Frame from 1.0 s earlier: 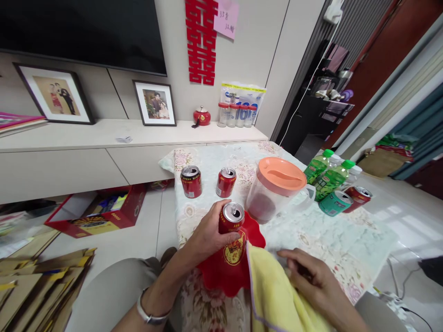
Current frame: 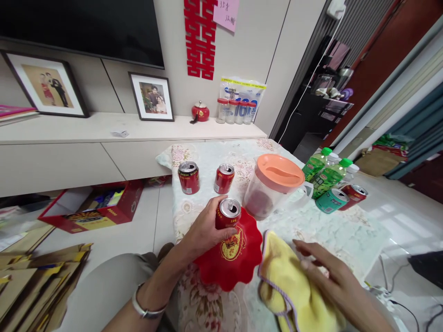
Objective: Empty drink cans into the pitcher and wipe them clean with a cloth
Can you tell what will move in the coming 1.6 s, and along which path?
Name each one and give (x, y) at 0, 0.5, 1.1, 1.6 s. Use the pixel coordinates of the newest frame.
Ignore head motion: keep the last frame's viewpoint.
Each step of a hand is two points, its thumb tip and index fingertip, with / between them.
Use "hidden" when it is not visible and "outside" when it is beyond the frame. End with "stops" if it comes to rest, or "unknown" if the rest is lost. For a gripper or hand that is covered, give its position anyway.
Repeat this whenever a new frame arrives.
yellow cloth with purple trim: (294, 288) (290, 279) stops
clear pitcher with orange lid: (272, 187) (272, 187) (272, 187) (285, 199)
right hand: (300, 258)/(291, 243) (305, 207)/(305, 195) (303, 186)/(309, 204) (323, 192)/(328, 208)

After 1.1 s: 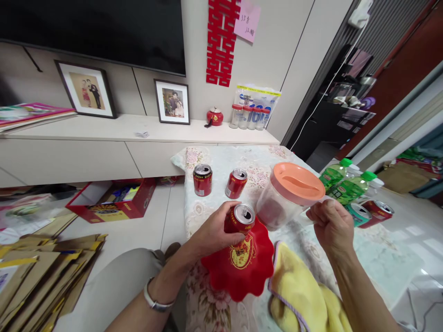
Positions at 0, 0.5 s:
clear pitcher with orange lid: (288, 196) (303, 210)
right hand: (322, 198)/(328, 218) (347, 206)/(352, 225)

